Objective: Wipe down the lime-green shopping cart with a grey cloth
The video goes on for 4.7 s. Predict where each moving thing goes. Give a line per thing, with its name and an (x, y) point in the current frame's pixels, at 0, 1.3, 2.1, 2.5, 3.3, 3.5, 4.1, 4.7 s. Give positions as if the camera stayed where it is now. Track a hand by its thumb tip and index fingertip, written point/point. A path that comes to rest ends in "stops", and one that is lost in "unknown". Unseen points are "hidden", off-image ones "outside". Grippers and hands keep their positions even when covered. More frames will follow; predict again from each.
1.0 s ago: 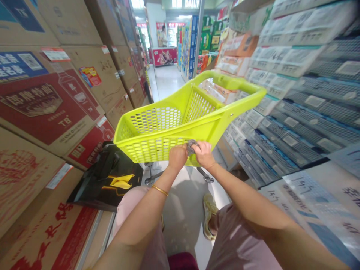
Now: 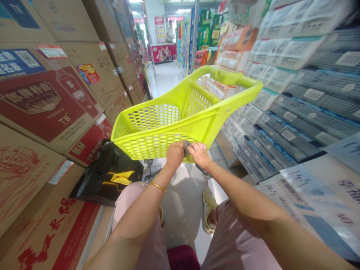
grey cloth: (187, 147) (187, 153) (187, 158) (189, 139) (192, 134) (191, 125) (192, 131) (189, 132)
left hand: (182, 147)/(183, 144) (183, 145)/(183, 144) (184, 144)/(183, 146) (182, 146)/(183, 147) (185, 145)/(184, 146) (186, 142)/(185, 145) (181, 125)/(181, 120) (180, 121)/(180, 126)
right hand: (190, 151)/(186, 148) (189, 155)/(185, 153) (188, 161)/(186, 159) (195, 141)/(188, 138) (196, 140)/(192, 132) (194, 133)/(189, 125) (195, 139)/(192, 131) (194, 136)/(189, 131)

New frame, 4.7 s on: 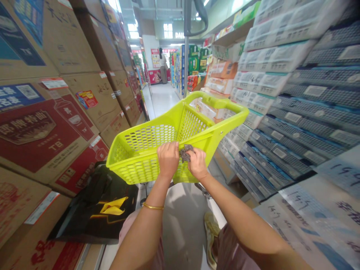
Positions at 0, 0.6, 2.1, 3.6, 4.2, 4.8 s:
grey cloth: (186, 153) (189, 144) (179, 159) (176, 142) (195, 134) (192, 136)
left hand: (177, 144)/(177, 149) (176, 145)/(176, 150) (167, 146)/(168, 153) (170, 149)/(173, 154) (177, 148)/(177, 150) (176, 149)/(177, 147)
right hand: (191, 157)/(186, 152) (195, 148)/(189, 142) (184, 161)/(179, 158) (176, 150)/(177, 141) (198, 143)/(197, 133) (199, 142)/(194, 135)

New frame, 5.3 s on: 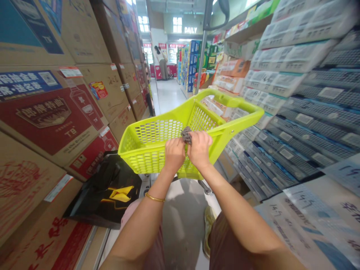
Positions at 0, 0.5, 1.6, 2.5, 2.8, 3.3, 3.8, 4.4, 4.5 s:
lime-green shopping cart: (186, 138) (187, 137) (191, 137) (192, 136) (191, 136) (192, 135) (194, 135) (201, 135) (201, 135)
grey cloth: (187, 136) (189, 137) (195, 133) (181, 137) (199, 132) (175, 139) (179, 139) (187, 138) (179, 139)
left hand: (184, 143)/(185, 144) (170, 142)/(169, 147) (172, 142)/(172, 147) (173, 142)/(173, 147) (173, 142)/(173, 146) (171, 143)/(173, 147) (174, 144)/(174, 145) (167, 144)/(167, 149) (167, 143)/(167, 149)
right hand: (191, 142)/(189, 134) (195, 141)/(191, 133) (200, 139)/(196, 130) (187, 142)/(182, 136) (204, 140)/(199, 129) (180, 143)/(177, 137) (185, 144)/(181, 138) (192, 141)/(189, 135) (184, 143)/(181, 137)

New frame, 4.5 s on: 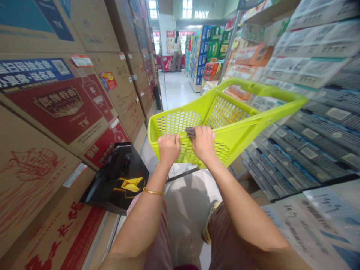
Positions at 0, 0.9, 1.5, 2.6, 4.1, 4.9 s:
grey cloth: (191, 133) (211, 127) (179, 135) (194, 130) (180, 134) (198, 130)
right hand: (196, 137)/(193, 130) (215, 133)/(213, 124) (182, 139)/(180, 135) (197, 135)/(195, 128) (182, 137)/(182, 132) (199, 134)/(201, 129)

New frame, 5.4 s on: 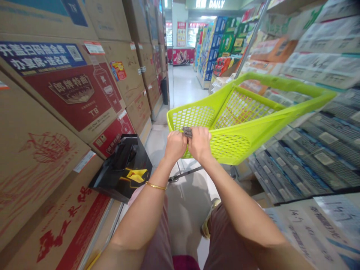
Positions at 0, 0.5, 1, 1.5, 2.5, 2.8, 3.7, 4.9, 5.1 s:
grey cloth: (188, 133) (212, 126) (188, 133) (194, 130) (188, 131) (211, 125) (187, 133) (197, 130) (205, 127)
left hand: (184, 135)/(185, 141) (185, 134)/(183, 141) (183, 135)/(183, 141) (185, 135)/(183, 142) (184, 134)/(183, 141) (185, 134)/(183, 141) (180, 132)/(180, 138) stops
right hand: (190, 136)/(189, 131) (213, 130)/(213, 123) (191, 137)/(190, 130) (197, 134)/(197, 127) (193, 135)/(192, 128) (211, 130)/(212, 124) (190, 136)/(189, 129) (200, 135)/(199, 127) (207, 132)/(207, 125)

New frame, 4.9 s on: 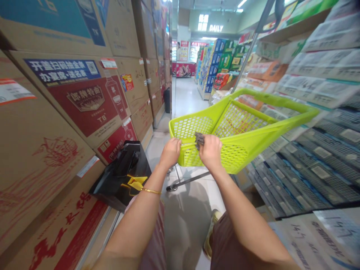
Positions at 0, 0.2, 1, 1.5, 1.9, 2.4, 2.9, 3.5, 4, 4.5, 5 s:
lime-green shopping cart: (231, 133) (230, 132) (229, 132) (228, 134) (226, 136) (226, 136) (226, 136) (225, 135) (224, 134) (222, 135) (221, 135)
grey cloth: (200, 140) (207, 137) (207, 138) (197, 138) (192, 141) (199, 139) (199, 139) (205, 138) (210, 138) (201, 139) (206, 138)
left hand: (180, 141)/(182, 146) (181, 141)/(183, 147) (180, 141)/(182, 147) (192, 143)/(191, 147) (187, 143)/(186, 148) (189, 142)/(187, 147) (189, 141)/(188, 147) (198, 142)/(198, 146) (198, 141)/(197, 146) (194, 141)/(194, 146) (193, 141)/(193, 146)
right hand: (202, 144)/(201, 137) (208, 142)/(209, 135) (208, 142)/(208, 135) (200, 142)/(200, 138) (197, 144)/(195, 139) (202, 143)/(201, 138) (204, 142)/(202, 137) (208, 142)/(206, 137) (215, 142)/(212, 136) (205, 142)/(203, 137) (211, 142)/(208, 136)

